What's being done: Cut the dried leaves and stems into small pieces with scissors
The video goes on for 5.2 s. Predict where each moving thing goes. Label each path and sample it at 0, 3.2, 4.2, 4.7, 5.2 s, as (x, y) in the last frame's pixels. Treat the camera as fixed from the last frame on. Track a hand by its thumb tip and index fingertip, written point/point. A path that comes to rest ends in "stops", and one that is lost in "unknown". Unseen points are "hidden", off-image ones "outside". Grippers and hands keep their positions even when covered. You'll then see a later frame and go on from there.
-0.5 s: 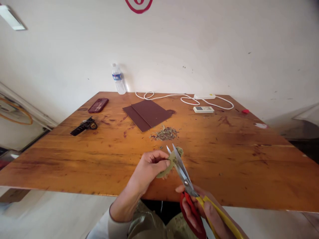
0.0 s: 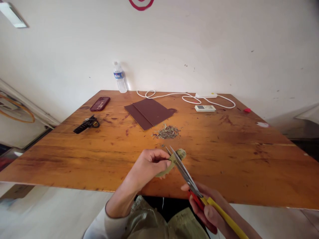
scissors with red and yellow handles: (195, 190) (190, 191) (184, 191) (182, 186) (186, 193)
olive green leaf-shaped piece with dark markings: (172, 163) (170, 164) (174, 170) (174, 167) (179, 170)
right hand: (205, 207)/(187, 193) (210, 214)/(177, 195) (199, 207)/(174, 202) (191, 195)/(173, 200) (198, 201)/(174, 202)

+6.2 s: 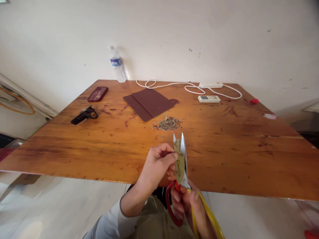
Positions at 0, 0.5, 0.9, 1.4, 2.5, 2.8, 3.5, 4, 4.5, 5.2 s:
scissors with red and yellow handles: (185, 183) (185, 183) (184, 182) (183, 182) (182, 174) (182, 172) (179, 170) (184, 166) (197, 149) (189, 145)
olive green leaf-shaped piece with dark markings: (179, 162) (179, 163) (178, 161) (178, 160) (178, 154) (177, 152) (175, 152) (175, 153) (179, 161) (174, 163)
left hand: (180, 155)/(173, 160) (179, 155)/(173, 160) (178, 155)/(172, 159) (178, 153)/(172, 158) (180, 149)/(172, 152) (178, 147)/(171, 150) (176, 145)/(169, 149) (177, 145)/(170, 148) (181, 155)/(174, 156) (178, 161)/(173, 158)
right hand: (194, 185)/(178, 198) (201, 193)/(178, 198) (194, 186)/(177, 199) (192, 180)/(177, 195) (191, 177)/(173, 182) (190, 171)/(171, 177) (186, 166)/(168, 173) (190, 163)/(175, 177) (191, 154)/(183, 155) (178, 153)/(177, 146)

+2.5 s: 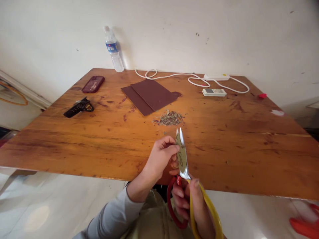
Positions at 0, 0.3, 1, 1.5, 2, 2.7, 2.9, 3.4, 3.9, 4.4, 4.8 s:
scissors with red and yellow handles: (185, 175) (185, 172) (181, 169) (186, 166) (202, 149) (193, 143) (192, 147) (228, 151) (214, 152) (196, 160) (194, 183)
olive green leaf-shaped piece with dark markings: (181, 153) (180, 151) (178, 150) (178, 152) (182, 161) (176, 163) (175, 167) (190, 146) (185, 149) (174, 136) (163, 135)
left hand: (183, 149)/(174, 151) (182, 146)/(173, 148) (179, 143)/(171, 147) (180, 144)/(172, 146) (185, 155)/(177, 155) (181, 161)/(175, 157) (178, 165)/(178, 161) (187, 150)/(185, 147) (179, 134)/(181, 148) (180, 138)/(177, 141) (169, 135)/(165, 138)
right hand: (195, 178)/(174, 182) (194, 172)/(172, 176) (189, 166)/(169, 171) (194, 163)/(177, 176) (196, 154)/(186, 154) (181, 152)/(180, 144) (182, 156)/(181, 148) (202, 149)/(209, 144) (194, 154)/(198, 148) (191, 168)/(186, 161) (206, 206)/(181, 180)

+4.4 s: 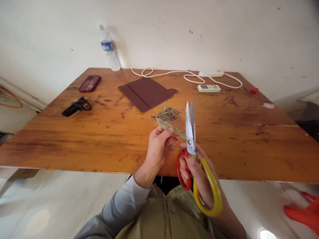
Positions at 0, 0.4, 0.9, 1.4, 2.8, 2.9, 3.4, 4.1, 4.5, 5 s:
scissors with red and yellow handles: (191, 148) (190, 170) (187, 170) (187, 168) (189, 170) (189, 170) (189, 170) (190, 170) (190, 168) (194, 146)
olive green leaf-shaped piece with dark markings: (170, 128) (160, 127) (161, 127) (162, 130) (163, 128) (163, 128) (164, 127) (164, 128) (169, 132) (178, 138)
left hand: (176, 129)/(173, 132) (165, 126)/(161, 130) (167, 128)/(164, 130) (168, 129)/(164, 132) (167, 127)/(163, 135) (167, 127)/(163, 135) (167, 128)/(165, 136) (167, 130)/(164, 135) (170, 132)/(169, 137) (178, 139)/(177, 144)
right hand: (186, 155)/(182, 151) (200, 187)/(178, 169) (195, 188)/(177, 170) (193, 183)/(177, 170) (190, 180)/(180, 171) (189, 181)/(179, 172) unknown

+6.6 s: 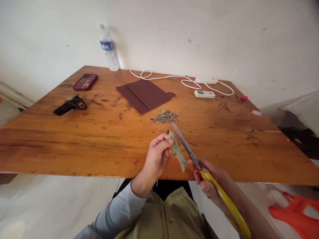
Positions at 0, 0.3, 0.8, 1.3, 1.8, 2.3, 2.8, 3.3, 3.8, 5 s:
scissors with red and yellow handles: (196, 163) (199, 163) (202, 163) (204, 163) (202, 152) (203, 151) (210, 147) (218, 147) (218, 140) (191, 166)
olive green leaf-shaped piece with dark markings: (177, 151) (178, 152) (179, 152) (180, 153) (184, 151) (184, 153) (184, 150) (186, 147) (185, 143) (163, 140)
left hand: (174, 140)/(170, 144) (175, 142)/(171, 145) (176, 142)/(173, 144) (176, 143)/(174, 143) (181, 142)/(177, 146) (180, 140)/(177, 146) (184, 146)/(178, 147) (182, 142)/(179, 147) (180, 141)/(178, 147) (170, 139)/(168, 140)
right hand: (200, 182)/(186, 164) (202, 178)/(189, 167) (200, 175)/(192, 168) (200, 172)/(197, 170) (196, 161)/(194, 166) (191, 163)/(192, 155) (199, 156)/(196, 151) (200, 155)/(204, 147) (199, 147)/(205, 139) (197, 174)/(180, 169)

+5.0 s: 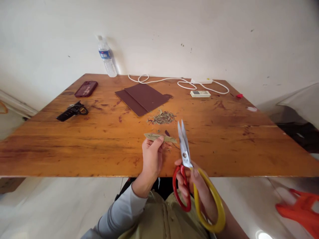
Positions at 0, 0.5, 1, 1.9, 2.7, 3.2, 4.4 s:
scissors with red and yellow handles: (186, 161) (184, 172) stops
right hand: (191, 167)/(177, 165) (192, 183)/(174, 174) (191, 178)/(175, 175) (191, 181)/(174, 175) (189, 179)/(175, 176) stops

